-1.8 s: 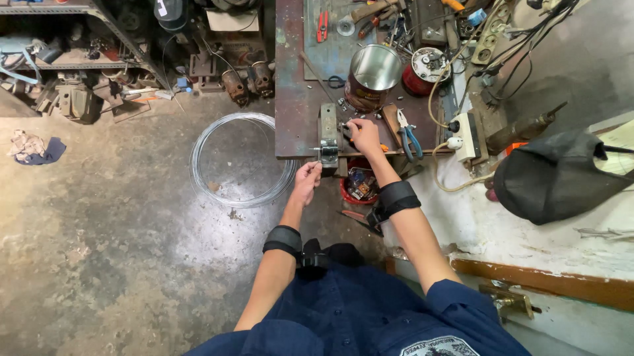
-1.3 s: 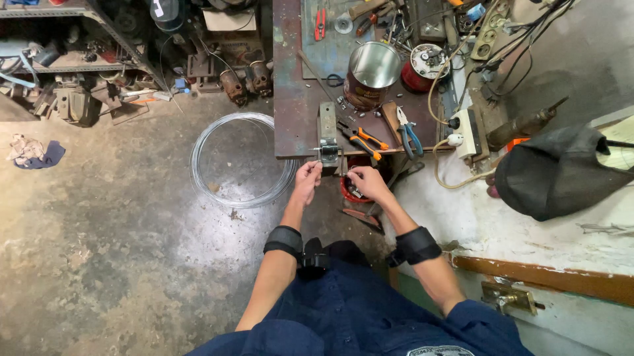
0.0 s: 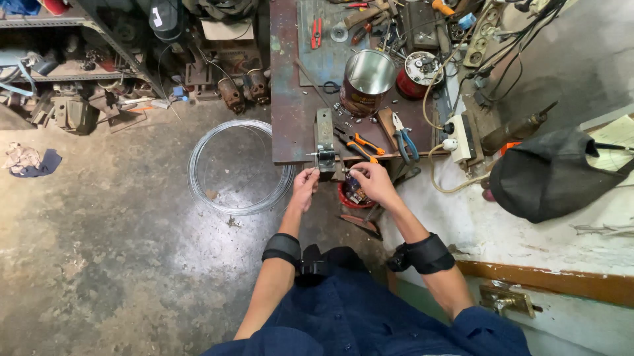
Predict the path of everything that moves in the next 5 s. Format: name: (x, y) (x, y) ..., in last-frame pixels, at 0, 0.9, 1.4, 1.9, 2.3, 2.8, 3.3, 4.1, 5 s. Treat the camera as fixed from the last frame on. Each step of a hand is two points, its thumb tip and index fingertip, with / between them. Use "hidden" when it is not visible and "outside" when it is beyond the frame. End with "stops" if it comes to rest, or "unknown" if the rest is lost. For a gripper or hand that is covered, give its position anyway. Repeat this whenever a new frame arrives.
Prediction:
metal crank handle: (343, 165) (338, 168) (340, 141) (338, 156) (341, 166) (338, 138) (340, 167) (340, 142) (343, 145)
right hand: (351, 173)/(352, 169) (347, 175)/(346, 176) (348, 127)/(352, 137) (340, 153)/(342, 156) (351, 166)/(356, 177) (344, 115)/(348, 124) (346, 174)/(349, 180) (343, 134)/(343, 133) (354, 135)/(354, 134)

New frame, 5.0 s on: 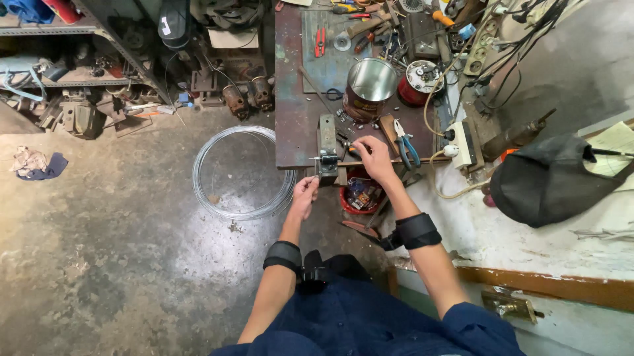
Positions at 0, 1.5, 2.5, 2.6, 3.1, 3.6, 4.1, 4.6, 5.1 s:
metal crank handle: (346, 153) (340, 143) (343, 165) (341, 157) (337, 153) (338, 163) (341, 166) (341, 167) (344, 161)
left hand: (317, 179)/(318, 180) (314, 178)/(315, 179) (313, 178)/(314, 178) (313, 178)/(314, 178) (313, 175)/(313, 175) (313, 176)/(311, 168) (313, 177)/(310, 166) (314, 179)/(312, 169) (316, 159)/(319, 151)
right hand: (356, 143)/(356, 143) (348, 125)/(345, 132) (352, 160)/(354, 170) (351, 146)/(351, 155) (341, 141)/(338, 148) (340, 153)/(339, 163) (341, 155)/(341, 165) (344, 158)/(344, 165) (347, 156)/(348, 160)

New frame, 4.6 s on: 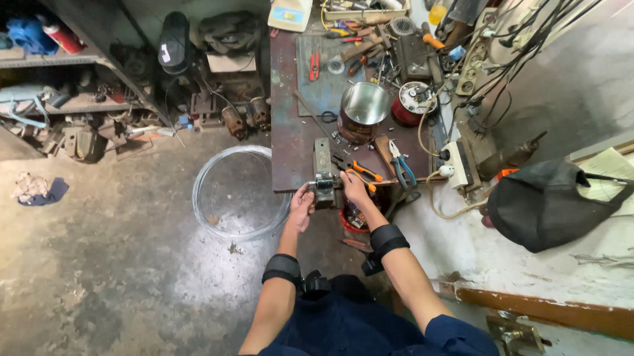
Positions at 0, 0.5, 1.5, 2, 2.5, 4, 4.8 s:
metal crank handle: (339, 181) (341, 175) (343, 164) (348, 171) (341, 172) stops
left hand: (312, 193)/(310, 183) (313, 174)/(316, 166) (319, 165)/(321, 167) (320, 164)/(322, 167) (319, 163)/(320, 166) (315, 165)/(314, 172) (316, 168)/(314, 171)
right hand: (341, 172)/(341, 179) (344, 171)/(345, 174) (346, 156)/(345, 165) (357, 168)/(360, 180) (340, 189)/(344, 168) (343, 173)/(343, 165) (337, 175)/(348, 163)

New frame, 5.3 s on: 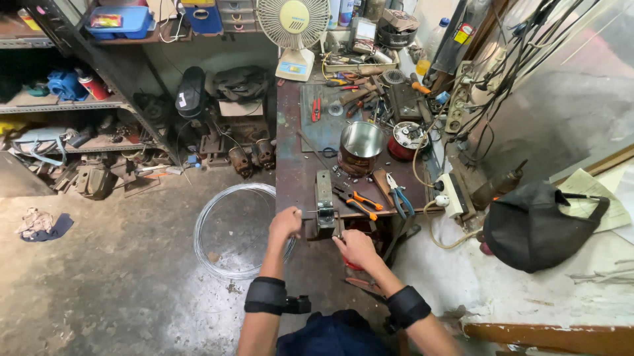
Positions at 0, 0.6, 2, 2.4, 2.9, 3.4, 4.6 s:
length of steel wire: (305, 215) (301, 216) (271, 213) (271, 222) (272, 221) (273, 227) (276, 231)
left hand: (299, 211)/(298, 217) (288, 204)/(286, 208) (332, 189)/(334, 184) stops
right hand: (334, 239)/(346, 242) (343, 245)/(342, 217) (333, 239)/(339, 220) (340, 233)/(342, 222) (363, 219)/(358, 204) (358, 216)/(356, 216) (354, 226)/(352, 221)

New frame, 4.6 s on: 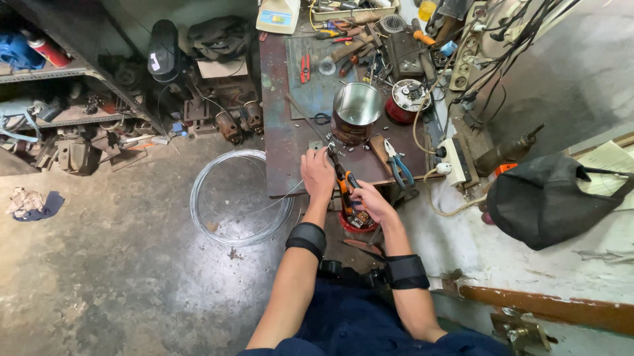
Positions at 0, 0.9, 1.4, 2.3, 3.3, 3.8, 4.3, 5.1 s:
orange and black pliers: (344, 180) (342, 182) (340, 177) (345, 170) (354, 169) (351, 165) (351, 173) (351, 173)
right hand: (352, 194)/(350, 189) (352, 187)/(347, 188) (337, 191)/(336, 190) (349, 177)/(355, 179) (356, 180)/(372, 169) (353, 179)/(366, 160) (344, 184)/(364, 160) (340, 188)/(362, 162)

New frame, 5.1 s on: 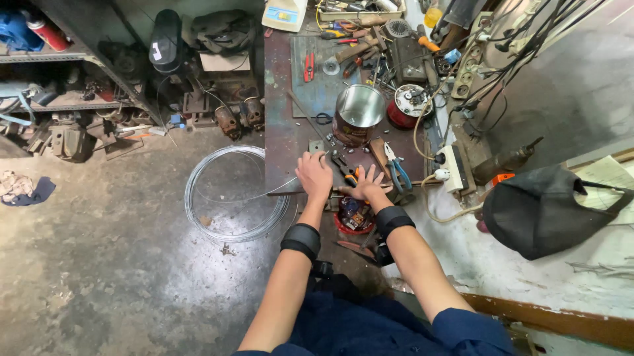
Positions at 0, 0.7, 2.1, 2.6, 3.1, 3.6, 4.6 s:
length of steel wire: (260, 196) (247, 182) (278, 96) (275, 98) (274, 98) (275, 94) (277, 92)
left hand: (324, 159)/(324, 153) (309, 150)/(312, 145) (339, 171)/(338, 164) (328, 160)/(325, 156) (329, 158)/(329, 152) (331, 153)/(332, 150) (332, 153)/(333, 149)
right hand: (338, 189)/(361, 165) (339, 188)/(361, 164) (346, 192)/(360, 166) (338, 192)/(362, 167) (342, 193)/(360, 167) (332, 156)/(335, 155) (346, 150)/(348, 147)

